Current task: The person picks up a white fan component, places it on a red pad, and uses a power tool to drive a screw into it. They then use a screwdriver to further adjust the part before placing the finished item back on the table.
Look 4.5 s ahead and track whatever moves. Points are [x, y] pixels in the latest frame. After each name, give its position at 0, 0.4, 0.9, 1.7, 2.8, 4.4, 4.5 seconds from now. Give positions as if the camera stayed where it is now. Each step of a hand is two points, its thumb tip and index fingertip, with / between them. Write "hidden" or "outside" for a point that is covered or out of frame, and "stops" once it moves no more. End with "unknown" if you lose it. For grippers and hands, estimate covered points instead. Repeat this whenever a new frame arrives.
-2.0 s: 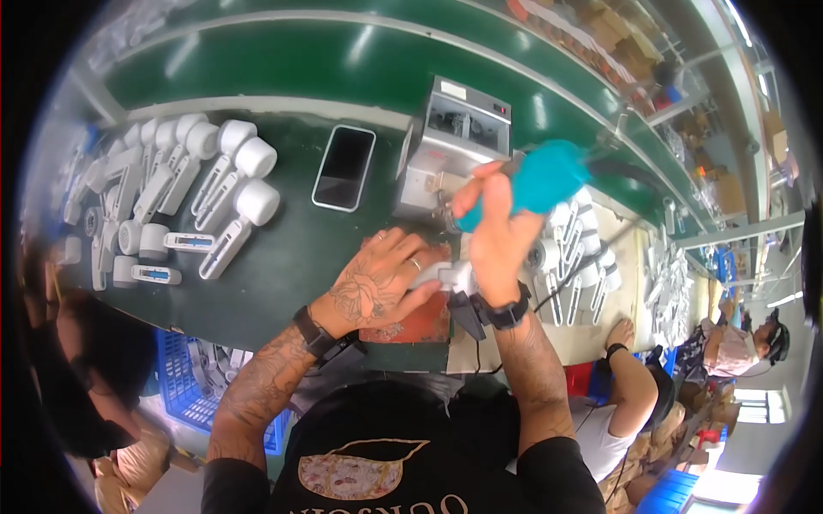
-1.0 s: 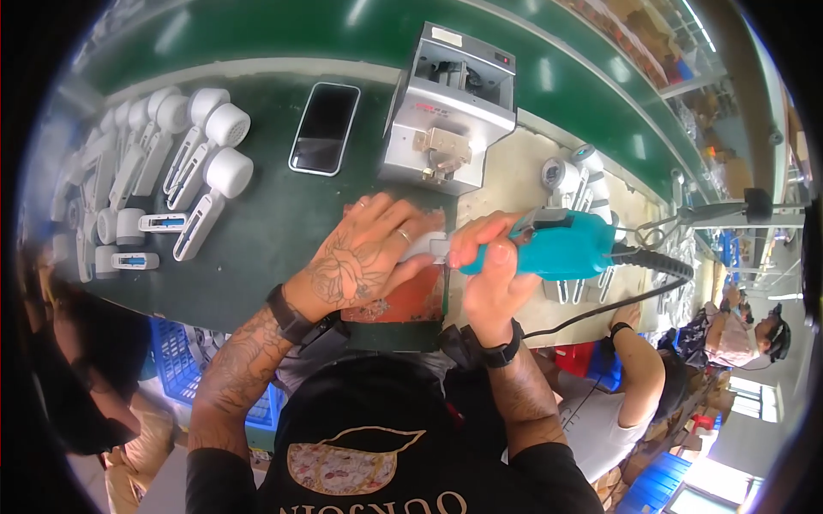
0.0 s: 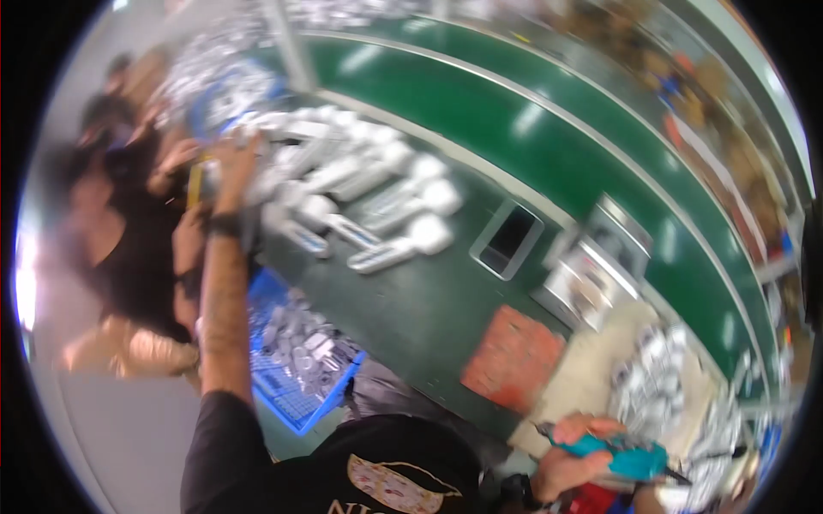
teal electric screwdriver: [611, 454] [585, 473] [599, 479] [587, 436] [654, 352] [639, 347] [639, 348]
white handheld fan body: [615, 384] [615, 384] [606, 374] [540, 370] [547, 361] stops
left hand: [252, 154]/[241, 138] [592, 392]/[604, 371] [597, 402]/[611, 382] [521, 374]/[545, 347] [534, 370]/[551, 339] stops
right hand: [610, 459]/[593, 424] [561, 481]/[563, 436] [586, 486]/[584, 447] [571, 438]/[575, 402] [666, 357]/[636, 326] [630, 337]/[614, 315] [627, 339]/[611, 318]

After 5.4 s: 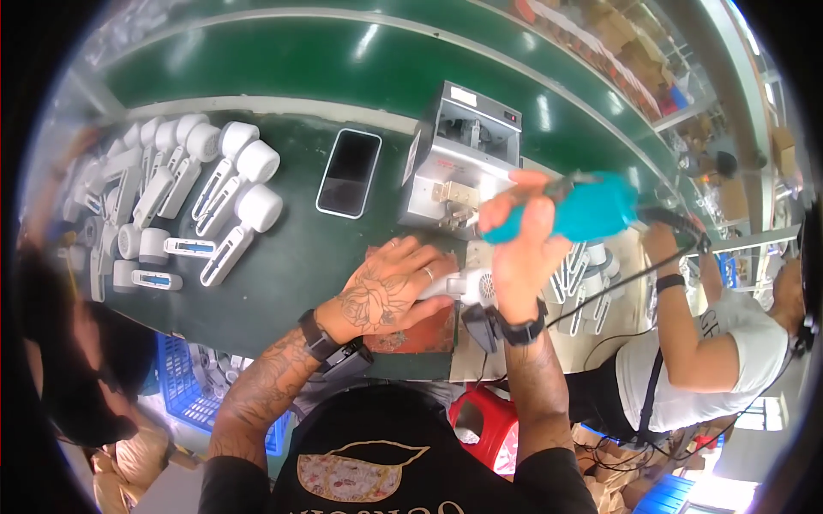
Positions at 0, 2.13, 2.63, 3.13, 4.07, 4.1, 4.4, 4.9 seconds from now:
teal electric screwdriver: [566, 215] [577, 338] [570, 375] [564, 395] [552, 344] [556, 344] [600, 336] [529, 179]
white handheld fan body: [458, 285] [107, 215] [85, 174] hidden hidden hidden hidden hidden
white handheld fan body: [571, 257] [571, 257] [571, 257] [571, 257] [475, 298] [479, 297] [466, 299] [447, 286]
left hand: [445, 302]/[453, 266] [119, 234]/[120, 221] [101, 164]/[79, 157] [535, 285]/[530, 259] [453, 305]/[456, 279] [450, 301]/[456, 272] [439, 297]/[449, 264] [443, 301]/[450, 266]
right hand: [535, 196]/[511, 185] [606, 347]/[573, 312] [564, 371]/[541, 354] [546, 416]/[525, 368] [548, 373]/[524, 311] [554, 369]/[523, 306] [609, 353]/[547, 300] [505, 170]/[487, 165]

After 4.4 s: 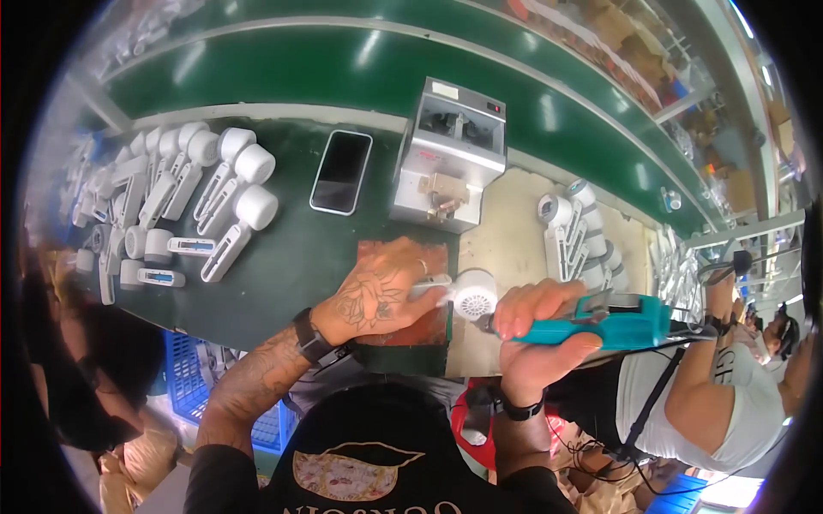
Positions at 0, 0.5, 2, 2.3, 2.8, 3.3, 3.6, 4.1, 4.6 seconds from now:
teal electric screwdriver: [592, 325] [511, 167] [517, 174] [527, 202] [540, 268] [524, 276] [570, 370] [532, 356] [534, 347]
white handheld fan body: [451, 290] [439, 279] [434, 280] [438, 278] [441, 279] [440, 283] [430, 331] [89, 221] [87, 178]
left hand: [433, 292]/[442, 260] [437, 297]/[444, 262] [433, 295]/[442, 264] [431, 289]/[442, 259] [431, 293]/[441, 263] [432, 296]/[442, 258] [411, 329]/[422, 300] [103, 231]/[97, 220] [96, 176]/[89, 171]
right hand: [601, 342]/[535, 289] [483, 160]/[470, 157] [491, 160]/[477, 158] [504, 193]/[484, 188] [509, 265]/[489, 246] [490, 272]/[480, 266] [579, 385]/[542, 336] [533, 376]/[499, 324] [509, 360]/[498, 324]

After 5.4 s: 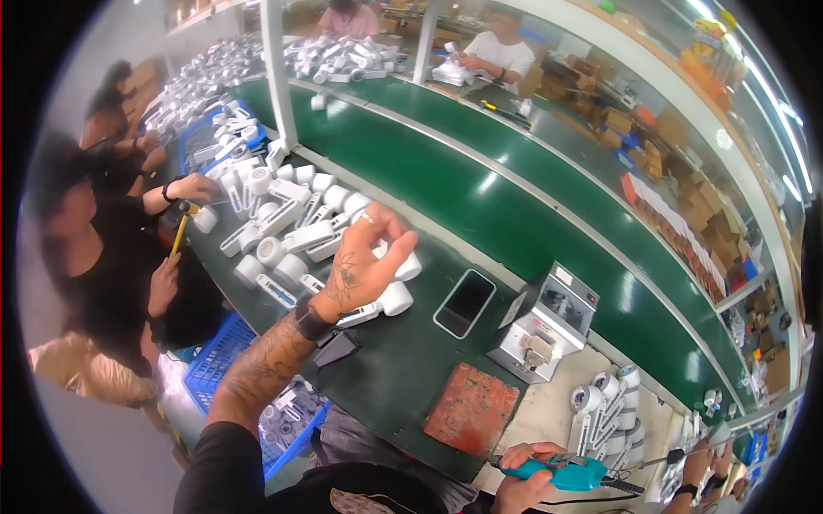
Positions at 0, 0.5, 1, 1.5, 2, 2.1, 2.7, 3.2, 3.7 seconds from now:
teal electric screwdriver: [559, 472] [569, 501] [551, 502] [596, 458] [620, 384] [614, 366] [603, 386] [590, 397] [597, 381]
white handheld fan body: [583, 414] [583, 414] [577, 411] [522, 416] [522, 407] [518, 409] stops
left hand: [411, 239]/[396, 238] [575, 427]/[571, 419] [570, 428]/[581, 413] [501, 419]/[520, 403] [507, 419]/[520, 398] [504, 420]/[520, 396] stops
right hand: [543, 474]/[536, 448] [549, 504]/[548, 471] [528, 499]/[538, 474] [583, 464]/[565, 437] [615, 383]/[595, 360] [607, 360]/[590, 342] [586, 374]/[571, 362] [576, 393]/[563, 379] [581, 368]/[566, 362]

